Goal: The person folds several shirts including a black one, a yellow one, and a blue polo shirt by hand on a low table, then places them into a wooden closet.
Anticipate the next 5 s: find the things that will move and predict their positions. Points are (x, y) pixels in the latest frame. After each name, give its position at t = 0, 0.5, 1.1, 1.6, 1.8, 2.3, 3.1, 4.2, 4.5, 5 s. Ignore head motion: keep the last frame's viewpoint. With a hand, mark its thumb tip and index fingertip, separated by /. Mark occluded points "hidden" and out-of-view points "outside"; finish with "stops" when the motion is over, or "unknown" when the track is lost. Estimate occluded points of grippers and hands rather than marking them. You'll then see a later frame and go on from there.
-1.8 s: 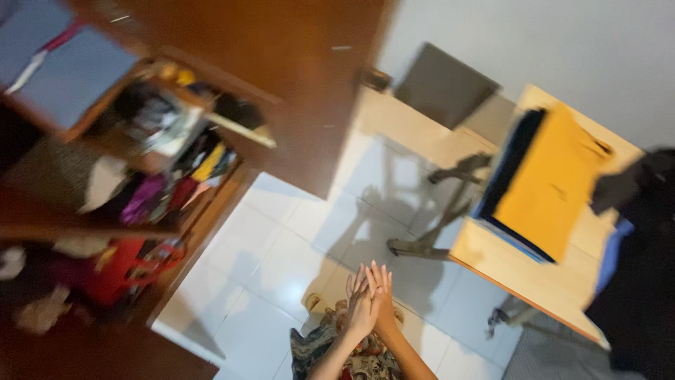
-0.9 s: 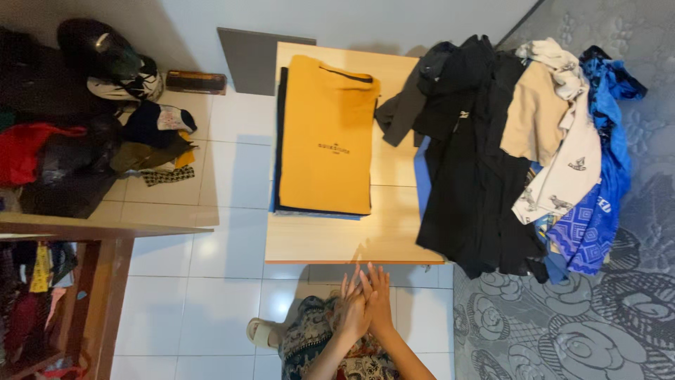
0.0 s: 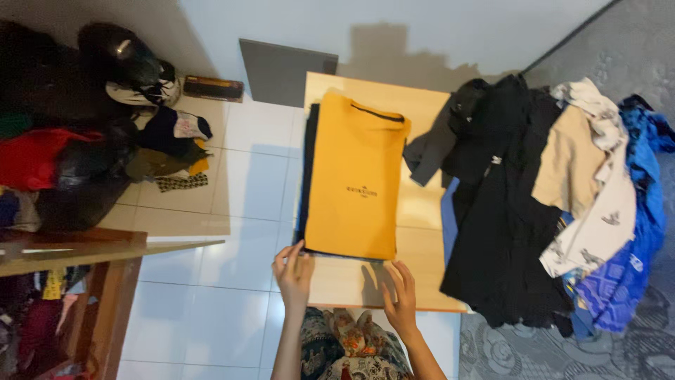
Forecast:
folded yellow Quiksilver T-shirt: (355, 177) (355, 177) (355, 189) (356, 194) (356, 193) (359, 189) (341, 234) outside outside outside
left hand: (306, 258)/(301, 244) (312, 256)/(307, 255) (311, 269)/(303, 244) (316, 248)/(308, 228) (324, 225)/(319, 205) (335, 202)/(337, 196) (322, 255)/(315, 240) outside/(235, 375) outside outside
right hand: (384, 284)/(388, 266) (343, 287)/(338, 280) (392, 263)/(383, 252) (403, 242)/(395, 236) (401, 224)/(388, 225) (393, 217)/(388, 202) (386, 241)/(378, 228) (277, 351)/(258, 328) (248, 348)/(233, 335) (179, 355)/(179, 346)

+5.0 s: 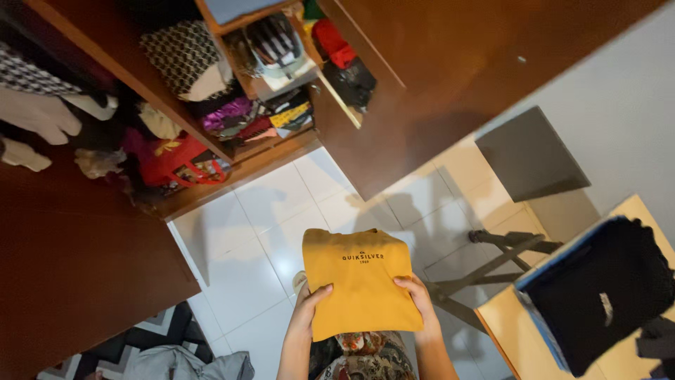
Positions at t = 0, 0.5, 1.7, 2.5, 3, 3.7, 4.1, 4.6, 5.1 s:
folded yellow Quiksilver T-shirt: (361, 275) (321, 228) (340, 89) outside outside outside outside outside outside
left hand: (329, 288)/(330, 273) (290, 241)/(293, 231) (303, 85)/(301, 78) outside outside (427, 19)/(409, 4) (431, 29)/(409, 7) (419, 15)/(428, 7) (430, 10)/outside
right hand: (397, 281)/(392, 272) (358, 229)/(354, 225) (394, 94)/(381, 88) (479, 5)/outside outside outside outside (445, 46)/(441, 24) (455, 45)/(448, 33)

